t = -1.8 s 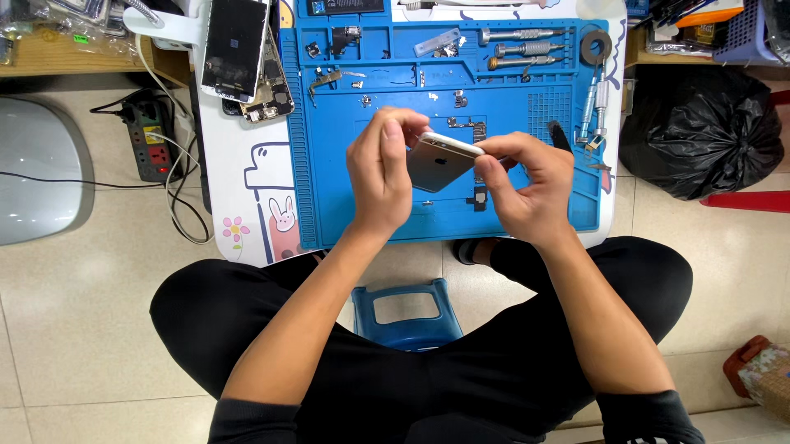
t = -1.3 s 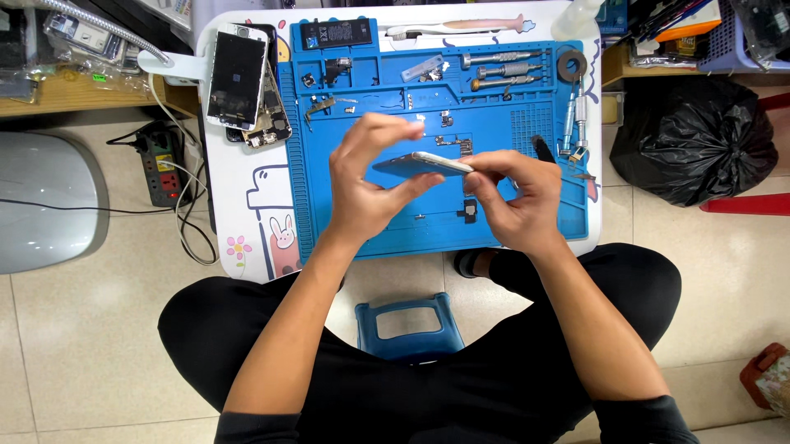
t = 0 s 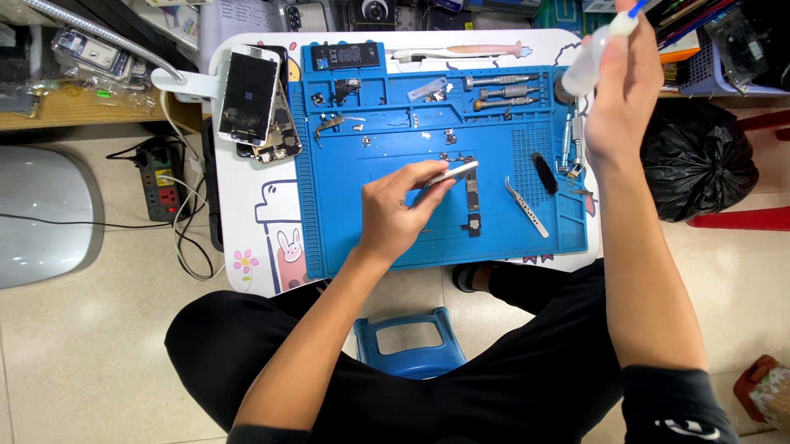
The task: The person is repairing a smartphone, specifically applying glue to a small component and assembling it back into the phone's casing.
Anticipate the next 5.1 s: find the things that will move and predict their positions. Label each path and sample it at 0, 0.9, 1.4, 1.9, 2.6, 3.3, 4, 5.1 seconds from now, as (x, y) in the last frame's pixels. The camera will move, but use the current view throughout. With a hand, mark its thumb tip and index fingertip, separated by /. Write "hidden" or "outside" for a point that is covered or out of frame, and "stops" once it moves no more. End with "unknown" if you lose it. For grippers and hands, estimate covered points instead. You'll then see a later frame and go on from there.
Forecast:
silver phone casing: (447, 176) (449, 185) (454, 192) (458, 194) (458, 191) stops
translucent squeeze bottle with blue nozzle: (592, 59) (534, 167) (523, 161) (538, 167) (536, 176) (536, 176) (542, 172) (592, 31)
left hand: (452, 184)/(447, 165) (463, 184)/(469, 178) (467, 188)/(475, 180) (469, 191)/(476, 183) (467, 191)/(473, 181) stops
right hand: (620, 38)/outside (557, 162)/(517, 144) (562, 148)/(497, 153) (547, 154)/(511, 163) (529, 164)/(514, 163) (531, 163)/(517, 162) (543, 158)/(519, 161) (581, 37)/(606, 15)

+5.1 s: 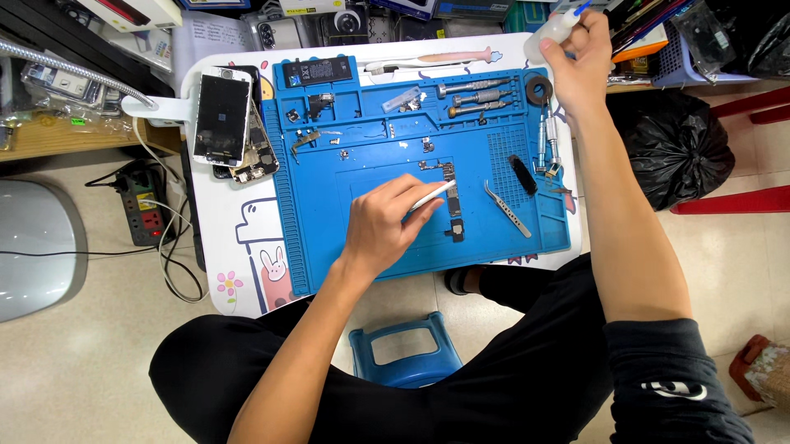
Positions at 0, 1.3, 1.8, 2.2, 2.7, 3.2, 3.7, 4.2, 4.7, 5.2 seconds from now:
silver phone casing: (431, 196) (434, 200) (430, 201) (432, 205) (440, 211) stops
translucent squeeze bottle with blue nozzle: (551, 36) (528, 60) stops
small thin dark blade: (562, 190) (556, 198) (472, 192) (437, 204) (442, 211) (446, 212) (445, 213) (445, 211) (446, 210) (439, 218)
right hand: (544, 40)/(566, 18) (557, 196)/(568, 196) (469, 198)/(474, 176) (441, 207)/(442, 203) (443, 217)/(451, 215) (442, 217)/(453, 220) (446, 215)/(456, 221) (444, 213)/(453, 217) (445, 214)/(453, 218) (439, 220)/(448, 224)

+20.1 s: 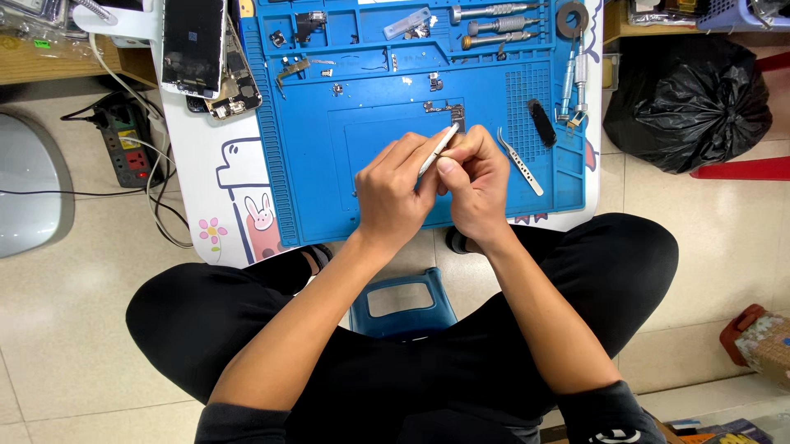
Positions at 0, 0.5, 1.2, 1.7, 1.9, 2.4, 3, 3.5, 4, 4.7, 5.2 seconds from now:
small thin dark blade: (441, 155) (439, 158) (438, 162) (439, 156) (438, 158) (441, 155) (439, 154) (437, 164) (439, 159) (491, 112) (498, 110)
left hand: (442, 150)/(452, 129) (441, 151)/(451, 129) (439, 154)/(449, 132) (441, 152)/(450, 132) (440, 154)/(448, 132) (443, 153)/(451, 131) (441, 152)/(451, 129) (439, 155)/(449, 133) (442, 154)/(450, 132) (451, 153)/(457, 136) (428, 135)/(442, 126)
right hand: (442, 158)/(451, 163) (440, 159)/(449, 165) (438, 165)/(449, 171) (440, 158)/(449, 165) (437, 161)/(448, 167) (441, 157)/(450, 165) (441, 157)/(450, 164) (436, 167)/(449, 171) (440, 161)/(450, 167) (494, 122)/(491, 118) (508, 115)/(496, 110)

